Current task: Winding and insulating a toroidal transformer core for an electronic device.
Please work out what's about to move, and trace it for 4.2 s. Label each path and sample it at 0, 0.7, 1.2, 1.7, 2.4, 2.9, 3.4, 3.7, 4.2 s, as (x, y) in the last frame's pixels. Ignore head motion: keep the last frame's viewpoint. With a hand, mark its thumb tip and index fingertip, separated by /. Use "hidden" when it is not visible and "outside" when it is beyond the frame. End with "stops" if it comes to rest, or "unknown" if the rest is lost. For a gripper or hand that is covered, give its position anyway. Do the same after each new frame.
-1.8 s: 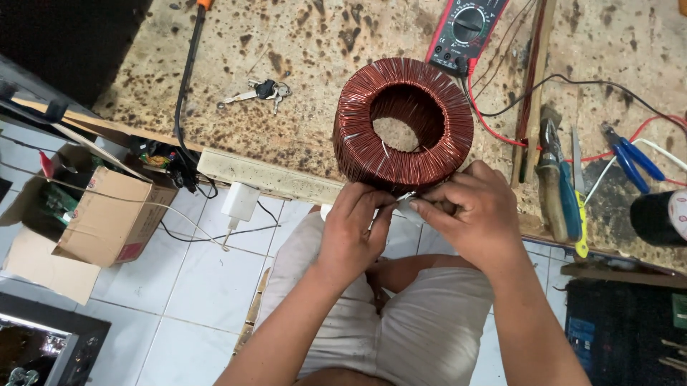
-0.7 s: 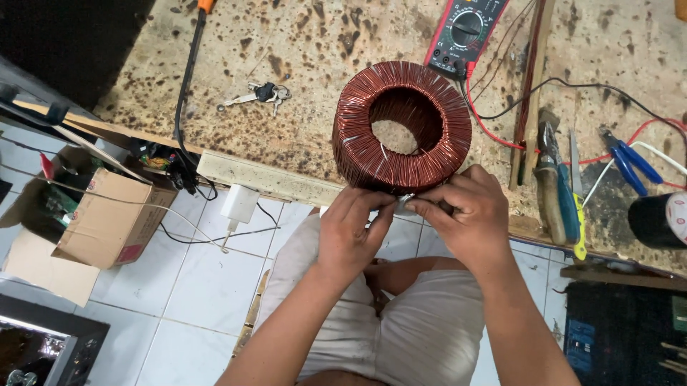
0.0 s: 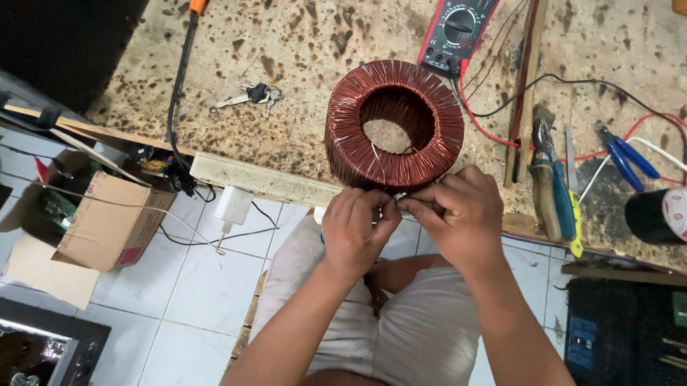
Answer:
left hand: (386, 196)/(385, 197) (390, 193)/(388, 195) (394, 187)/(395, 189) (391, 191)/(393, 193) (392, 200)/(391, 193) (399, 194)/(398, 195) (389, 197)/(398, 194) (399, 196)/(397, 196) (401, 197)/(400, 199)
right hand: (404, 196)/(411, 200) (405, 196)/(418, 197) (416, 189)/(421, 190) (421, 191)/(425, 192) (416, 196)/(425, 194) stops

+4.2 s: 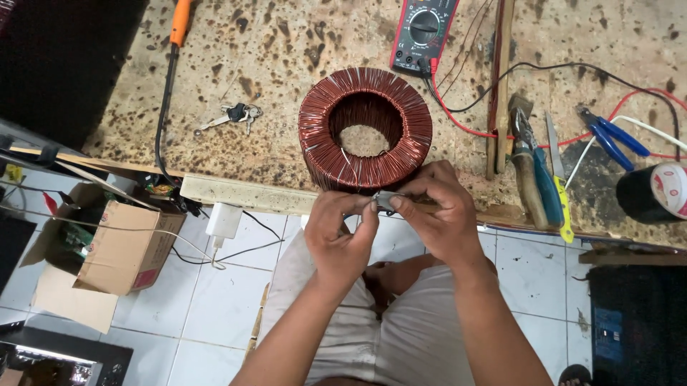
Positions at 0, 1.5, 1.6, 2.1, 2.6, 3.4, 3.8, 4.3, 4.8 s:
small piece of insulating tape: (383, 199) (389, 202) (386, 205) (370, 206) (371, 200) stops
left hand: (372, 198)/(370, 200) (366, 202)/(373, 203) (371, 206)/(374, 202) (366, 204)/(368, 200) (368, 201)/(364, 200) (363, 216)/(360, 218) (370, 201)/(356, 198) (354, 207)/(352, 205) (358, 205)/(358, 206)
right hand: (391, 197)/(397, 196) (388, 205)/(398, 208) (385, 207)/(394, 212) (370, 214)/(374, 204) (383, 198)/(387, 196) (384, 201)/(385, 201) (387, 203)/(383, 199) (377, 210)/(381, 202) (378, 204)/(383, 199)

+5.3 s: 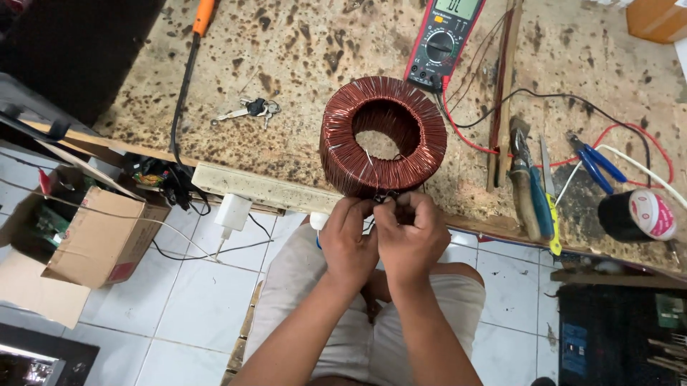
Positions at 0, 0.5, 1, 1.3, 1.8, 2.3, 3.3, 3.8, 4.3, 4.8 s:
left hand: (374, 206)/(375, 208) (396, 203)/(388, 204) (397, 202)/(393, 208) (403, 201)/(401, 209) (404, 200)/(402, 207) (402, 201)/(401, 206) (395, 206)/(391, 205) (388, 210)/(386, 205) stops
right hand: (395, 200)/(401, 203) (407, 219)/(402, 212) (391, 208)/(395, 209) (396, 205)/(392, 213) (398, 205)/(392, 211) (398, 203)/(392, 214) (387, 213)/(385, 217) (383, 214)/(385, 215) (396, 207)/(391, 213) (389, 207)/(387, 218)

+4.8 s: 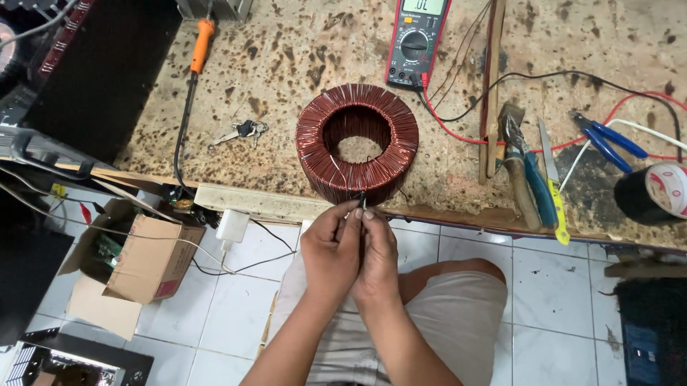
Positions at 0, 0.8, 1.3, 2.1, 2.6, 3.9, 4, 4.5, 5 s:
right hand: (366, 208)/(366, 219) (376, 208)/(374, 209) (373, 212)/(369, 216) (371, 213)/(369, 213) (379, 203)/(376, 210) (384, 224)/(386, 211) (383, 214)/(384, 202) (354, 194)/(352, 195) (349, 191)/(352, 167)

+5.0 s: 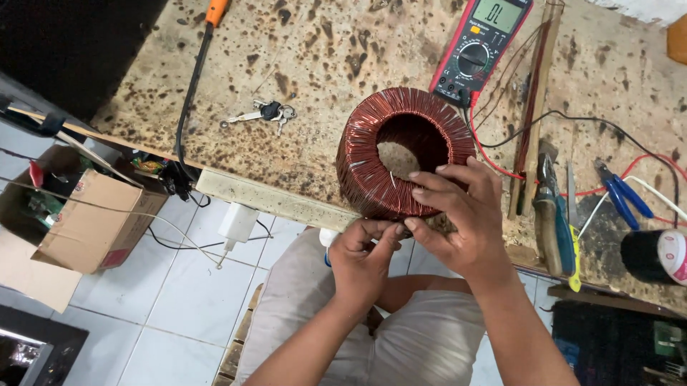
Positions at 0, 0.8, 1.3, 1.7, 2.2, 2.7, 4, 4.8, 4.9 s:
left hand: (398, 223)/(391, 226) (339, 205)/(349, 172) (394, 227)/(392, 168) (395, 223)/(396, 168) (402, 227)/(399, 169) (418, 233)/(428, 178) (434, 219)/(430, 187) (414, 226)/(405, 150) (390, 236)/(375, 200)
right hand: (405, 219)/(413, 193) (390, 223)/(406, 173) (389, 226)/(408, 176) (394, 219)/(406, 177) (459, 224)/(469, 211) (447, 236)/(435, 228) (422, 234)/(406, 239) stops

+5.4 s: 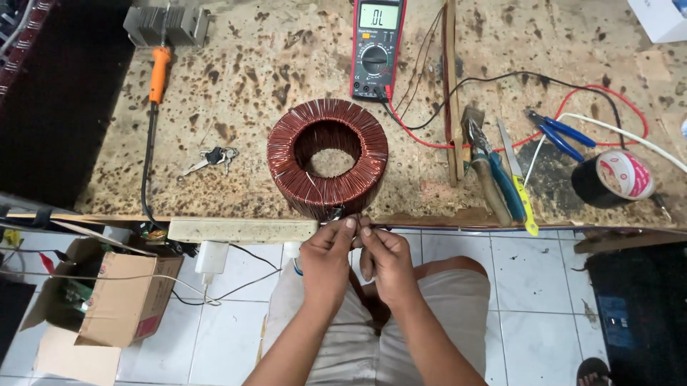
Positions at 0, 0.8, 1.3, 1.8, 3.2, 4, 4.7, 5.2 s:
blue-handled flush cutters: (557, 132) (538, 119) (585, 74) (416, 323) (382, 223) (383, 224) (383, 228) (418, 282)
left hand: (352, 219)/(359, 217) (358, 217)/(367, 221) (354, 217)/(363, 226) (352, 217)/(360, 233) (358, 222)/(360, 214) (356, 226)/(360, 218) (355, 228)/(360, 223) (314, 301)/(321, 293)
right hand: (363, 228)/(351, 244) (531, 130)/(546, 104) (584, 95)/(578, 72) (415, 317)/(410, 291) (400, 238)/(377, 209) (396, 235)/(379, 210) (389, 235)/(382, 217) (406, 284)/(408, 266)

